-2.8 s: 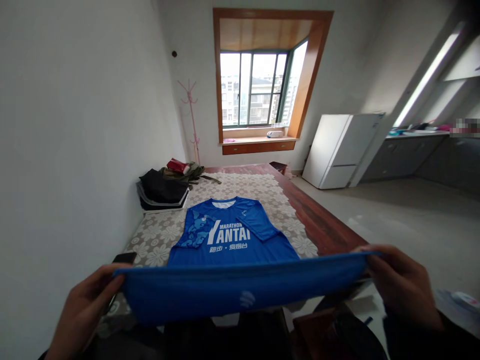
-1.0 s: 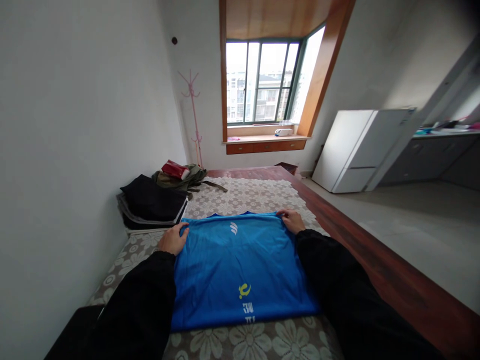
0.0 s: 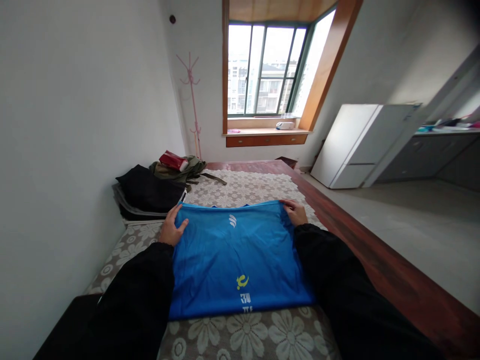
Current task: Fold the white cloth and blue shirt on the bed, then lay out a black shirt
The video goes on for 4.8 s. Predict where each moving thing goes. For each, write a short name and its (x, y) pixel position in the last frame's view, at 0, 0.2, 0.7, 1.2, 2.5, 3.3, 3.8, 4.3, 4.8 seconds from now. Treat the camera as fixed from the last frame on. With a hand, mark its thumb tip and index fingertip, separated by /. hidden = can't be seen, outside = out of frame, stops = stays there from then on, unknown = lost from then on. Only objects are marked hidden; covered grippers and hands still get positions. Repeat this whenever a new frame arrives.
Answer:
left hand: (187, 219)/(183, 205) (187, 221)/(184, 205) (189, 221)/(188, 210) (196, 222)/(197, 214) (189, 222)/(188, 208) (193, 223)/(195, 213) (206, 233)/(196, 215) (217, 232)/(212, 215) (172, 316)/(175, 281)
right hand: (285, 206)/(278, 203) (282, 209)/(277, 203) (282, 211)/(277, 199) (282, 210)/(276, 207) (283, 209)/(283, 204) (274, 209)/(272, 200) (258, 224)/(259, 207) (257, 227)/(257, 207) (316, 316)/(306, 278)

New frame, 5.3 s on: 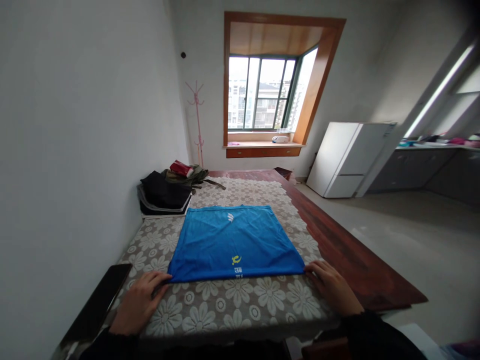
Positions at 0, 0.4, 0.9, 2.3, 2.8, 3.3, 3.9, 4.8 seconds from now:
blue marathon T-shirt: (233, 243) (234, 243) (235, 246) (241, 278) (241, 281) (244, 288) (239, 265) (238, 266)
left hand: (165, 285)/(170, 280) (163, 287)/(165, 283) (164, 284)/(167, 283) (145, 341)/(153, 330) (147, 341)/(157, 334) unknown
right hand: (308, 273)/(303, 272) (311, 276)/(304, 270) (317, 274)/(311, 276) (344, 319)/(335, 310) (346, 315)/(340, 311) (359, 288)/(352, 285) (295, 241)/(295, 240) (288, 258)/(281, 246)

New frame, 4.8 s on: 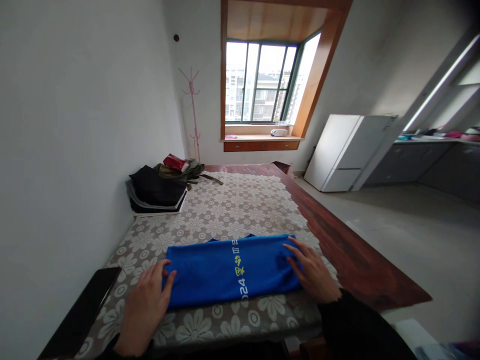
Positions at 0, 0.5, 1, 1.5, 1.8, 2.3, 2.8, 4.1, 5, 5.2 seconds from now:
blue marathon T-shirt: (235, 269) (235, 269) (235, 269) (235, 269) (235, 269) (235, 269) (235, 269) (228, 258) (228, 267) (229, 266)
left hand: (177, 273)/(175, 266) (211, 273)/(205, 251) (226, 266)/(220, 244) (235, 273)/(231, 250) (235, 274)/(231, 251) (232, 269)/(231, 250) (165, 278)/(155, 270) (136, 292)/(123, 295) (259, 300)/(262, 280) (256, 302)/(261, 290)
right hand: (289, 258)/(282, 245) (274, 271)/(276, 246) (246, 265)/(249, 240) (235, 265)/(233, 245) (235, 265)/(233, 245) (235, 265)/(232, 244) (241, 263)/(235, 246) (159, 257)/(156, 259) (258, 256)/(253, 233) (262, 260)/(246, 246)

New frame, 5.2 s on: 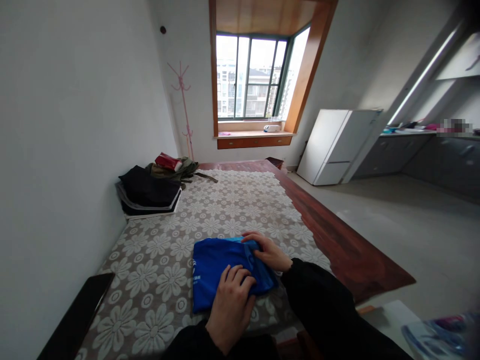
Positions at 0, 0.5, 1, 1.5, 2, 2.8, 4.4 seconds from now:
left hand: (254, 298)/(259, 286) (254, 299)/(264, 276) (260, 295)/(258, 269) (262, 296)/(261, 268) (262, 297)/(264, 269) (231, 286)/(229, 260) (204, 265)/(206, 253)
right hand: (259, 256)/(243, 243) (258, 252)/(247, 244) (271, 263)/(268, 262) (281, 284)/(274, 288) (265, 262)/(260, 251) (264, 258)/(258, 256) (257, 263)/(258, 256)

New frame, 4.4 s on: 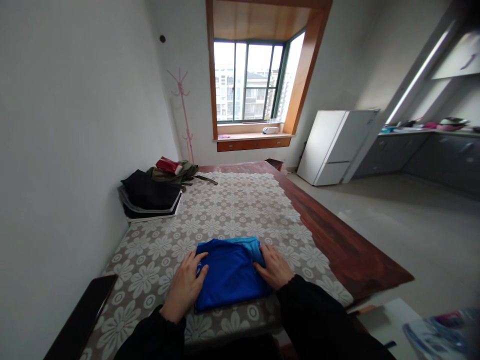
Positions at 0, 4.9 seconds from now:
blue marathon T-shirt: (231, 271) (296, 203)
black shirt: (150, 190) (222, 238)
left hand: (205, 265)/(207, 254) (166, 230)/(168, 236)
right hand: (257, 263)/(258, 257) (267, 220)/(266, 212)

